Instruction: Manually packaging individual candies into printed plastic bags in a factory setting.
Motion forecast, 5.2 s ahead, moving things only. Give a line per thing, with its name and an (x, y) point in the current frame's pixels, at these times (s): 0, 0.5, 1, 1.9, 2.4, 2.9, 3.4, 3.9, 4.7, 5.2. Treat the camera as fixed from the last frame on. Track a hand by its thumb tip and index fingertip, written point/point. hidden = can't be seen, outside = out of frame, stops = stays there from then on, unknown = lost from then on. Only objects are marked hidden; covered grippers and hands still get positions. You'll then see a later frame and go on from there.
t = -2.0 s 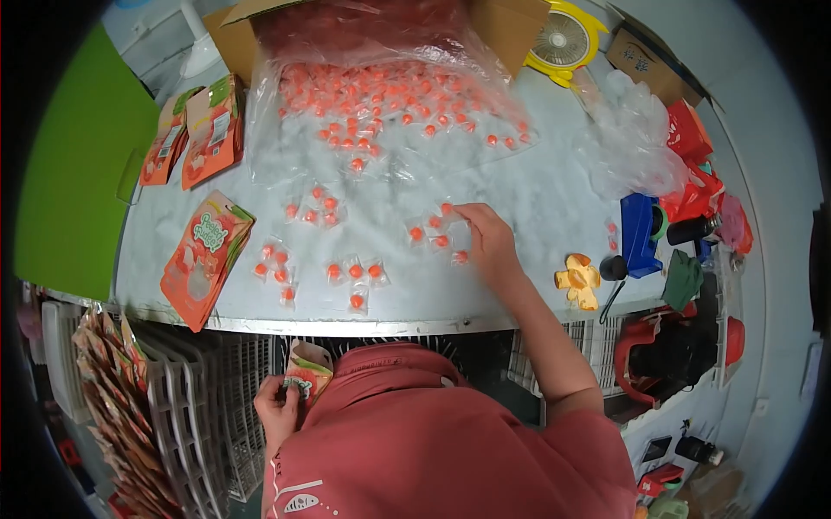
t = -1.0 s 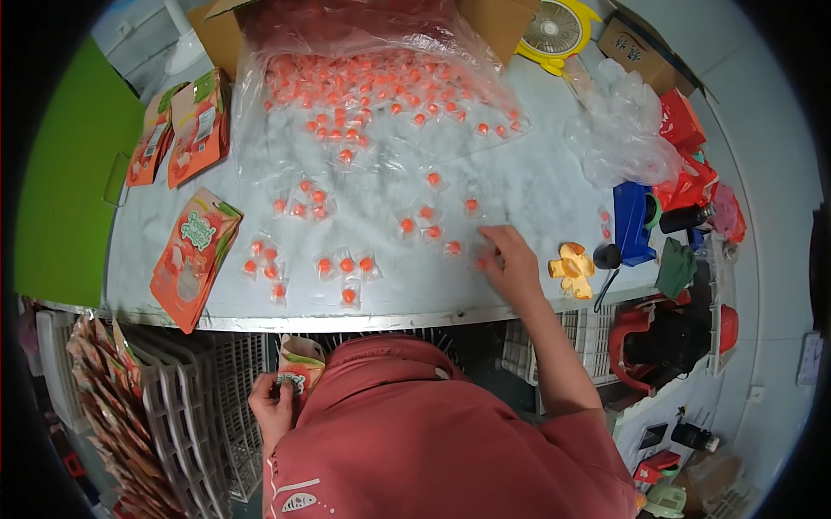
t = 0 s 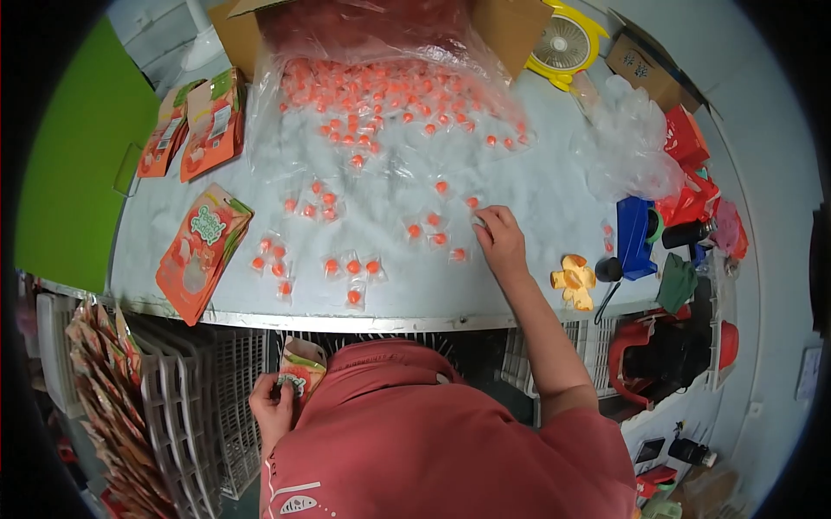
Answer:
orange printed candy pouch: (301, 370) (303, 368) (301, 371) (302, 372) (300, 376) (293, 387) (261, 361) (261, 315) (272, 313) (246, 313)
bunch of wrapped orange candies: (436, 236) (436, 236) (436, 236) (344, 254) (335, 259) (341, 257) (353, 240) (248, 259) hidden hidden
bunch of wrapped orange candies: (353, 275) (353, 275) (353, 275) (342, 280) (328, 278) hidden hidden hidden hidden hidden
left hand: (286, 382)/(284, 379) (287, 382)/(285, 378) (286, 385)/(285, 382) (289, 387)/(285, 384) (287, 392)/(283, 389) (280, 404)/(278, 400) (245, 373)/(236, 359) (247, 320)/(240, 303) (257, 312)/(250, 295) (232, 329)/(223, 315)
right hand: (478, 225)/(480, 213) (451, 198)/(450, 181) (453, 214)/(454, 184) (343, 312)/(327, 256) (336, 294)/(320, 265) (339, 283)/(329, 263) (343, 246)/(341, 239) (247, 266)/(251, 253) (239, 239)/(233, 245) (314, 235)/(299, 209)

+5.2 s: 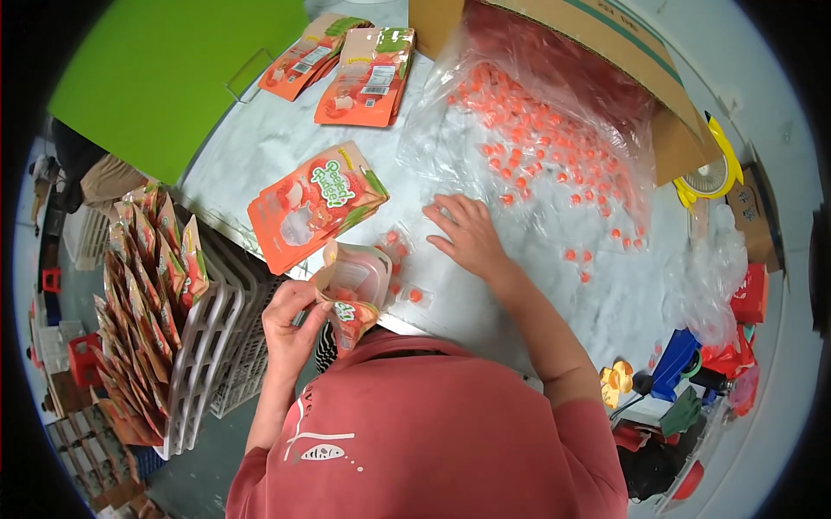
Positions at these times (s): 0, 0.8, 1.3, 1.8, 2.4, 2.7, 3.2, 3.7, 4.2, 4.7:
orange printed candy pouch: (351, 298) (383, 299) (382, 293) (325, 299) (368, 292) (376, 292) (385, 281) (390, 291) (388, 299) (393, 292)
bunch of wrapped orange candies: (448, 218) (410, 254) (395, 275) hidden hidden hidden hidden hidden hidden hidden
bunch of wrapped orange candies: (393, 253) hidden hidden (377, 259) (410, 214) (402, 245) (393, 266) hidden hidden hidden
left hand: (329, 307)/(325, 291) (366, 291)/(367, 271) (349, 299)/(349, 283) (300, 314)/(296, 296) (343, 297)/(340, 279) (358, 289)/(356, 271) (361, 286)/(360, 269) (364, 271)/(374, 263) (371, 287)/(384, 271) (359, 293)/(374, 276)
right hand: (433, 242)/(431, 214) (386, 252)/(392, 241) (415, 245)/(389, 223) (380, 294)/(368, 260) (399, 208)/(394, 198) (381, 241)/(384, 220) (408, 287)/(404, 253) (424, 316)/(407, 301) (406, 343)/(404, 309) (417, 347)/(410, 315)

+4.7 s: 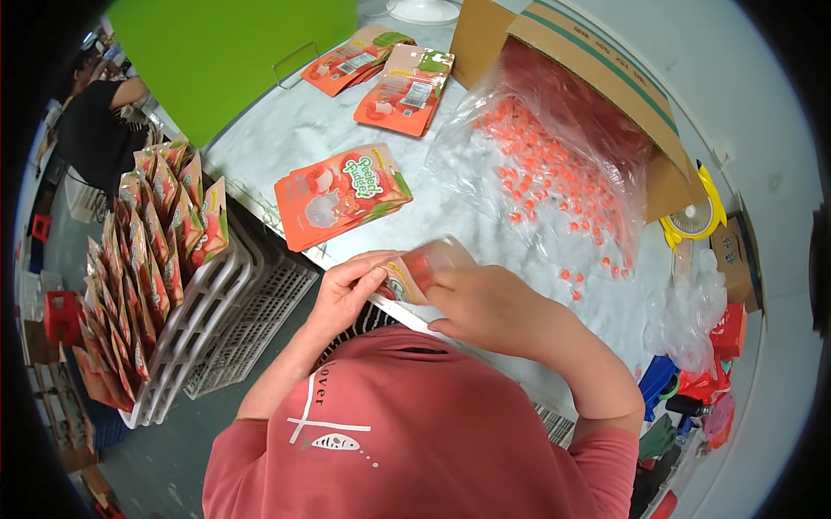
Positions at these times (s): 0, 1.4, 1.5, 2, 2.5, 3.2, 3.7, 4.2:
orange printed candy pouch: (415, 275) (398, 297) (396, 297) (410, 326) (416, 294) (318, 288) (246, 304) (278, 264)
left hand: (382, 273)/(397, 261) (378, 272)/(385, 272) (382, 274)/(391, 274) (410, 297)/(407, 298) (370, 306)/(374, 298) (260, 314)/(267, 314) (226, 343)/(211, 325) (300, 301)/(262, 256)
right hand: (434, 328)/(430, 297) (433, 282)/(439, 275) (427, 279)/(432, 270) (417, 303)/(428, 297) (429, 264)/(433, 258) (330, 239)/(337, 240) (254, 263)/(255, 269) (285, 237)/(277, 236)

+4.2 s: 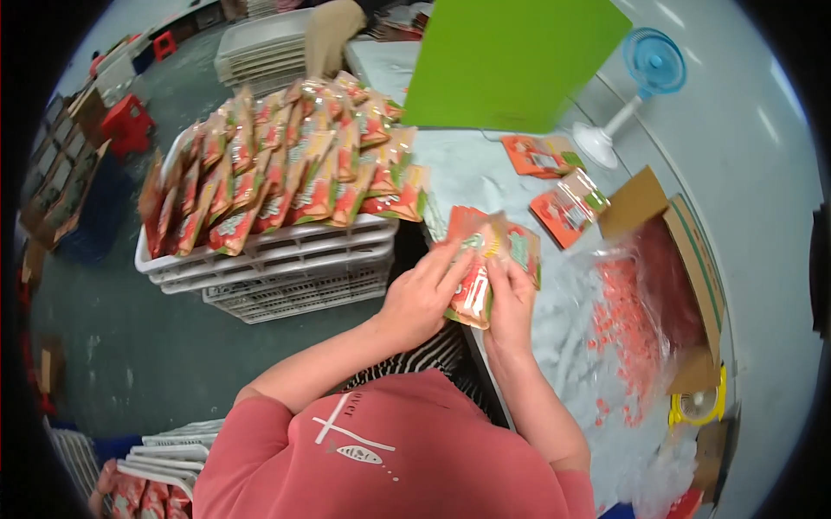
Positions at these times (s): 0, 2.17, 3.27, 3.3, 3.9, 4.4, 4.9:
orange printed candy pouch: (518, 247) (518, 247) (510, 265) (509, 266) (500, 310) (486, 334) (492, 311)
left hand: (458, 309)/(476, 258) (154, 116)/(153, 106) (495, 317)/(518, 299) (497, 315)/(520, 296) (502, 341)/(512, 325) (508, 345)/(503, 348) (510, 355)/(510, 352)
right hand: (501, 260)/(489, 254) (452, 240)/(409, 248) (533, 347)/(529, 343) (533, 341)/(529, 336) (523, 345)/(519, 343) (510, 361)/(508, 365) (509, 361)/(511, 354)

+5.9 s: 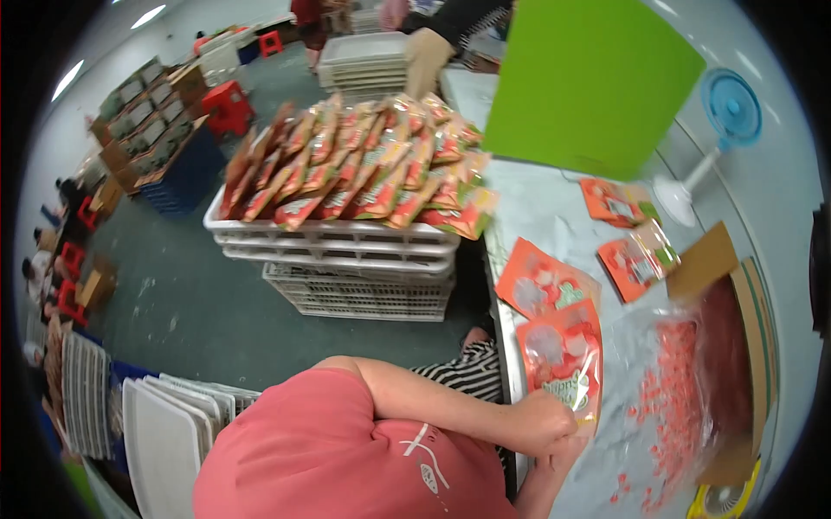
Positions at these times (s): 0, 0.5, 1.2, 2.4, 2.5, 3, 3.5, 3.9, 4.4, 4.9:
orange printed candy pouch: (561, 366) (560, 389) (500, 395) (515, 351) (530, 367) (529, 397) (535, 392) (516, 391) (511, 374) (522, 377)
handful of wrapped orange candies: hidden hidden hidden hidden hidden (678, 399) (657, 388) (611, 462) stops
handful of wrapped orange candies: hidden hidden hidden hidden hidden (669, 339) (669, 339) (669, 339) (664, 322) (632, 386)
left hand: (553, 439)/(547, 432) (541, 465)/(554, 453) (479, 430)/(504, 423) (457, 381)/(463, 380) (459, 380)/(464, 379) (453, 386)/(455, 382) (457, 386)/(460, 382) (448, 388)/(452, 383) (446, 391)/(449, 386) (451, 389)/(456, 384)
right hand: (560, 410)/(568, 390) (555, 409)/(555, 397) (539, 452)/(529, 441) (557, 374)/(571, 356) (589, 400)/(605, 387) (665, 394)/(683, 396) (639, 384)/(654, 378) (628, 445)/(646, 434) (638, 322)/(648, 311) (630, 378)/(636, 367)

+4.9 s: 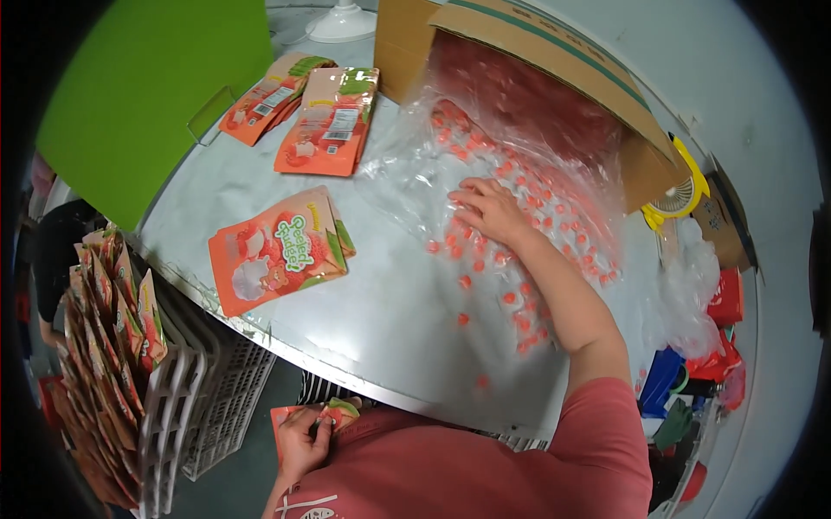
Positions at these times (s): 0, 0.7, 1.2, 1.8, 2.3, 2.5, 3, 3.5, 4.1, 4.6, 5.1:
orange printed candy pouch: (314, 422) (329, 427) (325, 428) (324, 430) (327, 423) (329, 422) (326, 425) (329, 423) (326, 424) (327, 421) (331, 416)
handful of wrapped orange candies: (469, 223) (527, 266) hidden hidden hidden hidden hidden hidden hidden hidden hidden
bunch of wrapped orange candies: hidden (436, 252) (388, 301) (385, 298) (363, 307) stops
bunch of wrapped orange candies: hidden hidden hidden hidden (495, 295) (456, 303) (445, 326) (445, 326) (450, 332) (397, 304) (404, 310)
right hand: (462, 214)/(456, 197) (434, 269)/(440, 237) (440, 338)/(441, 302) (405, 318)/(403, 292) (476, 322)/(474, 297) (469, 327)/(463, 300) (496, 323)/(490, 306) (485, 384)/(489, 370) (462, 361)/(478, 333) (383, 333)/(400, 295) (481, 362)/(488, 340)

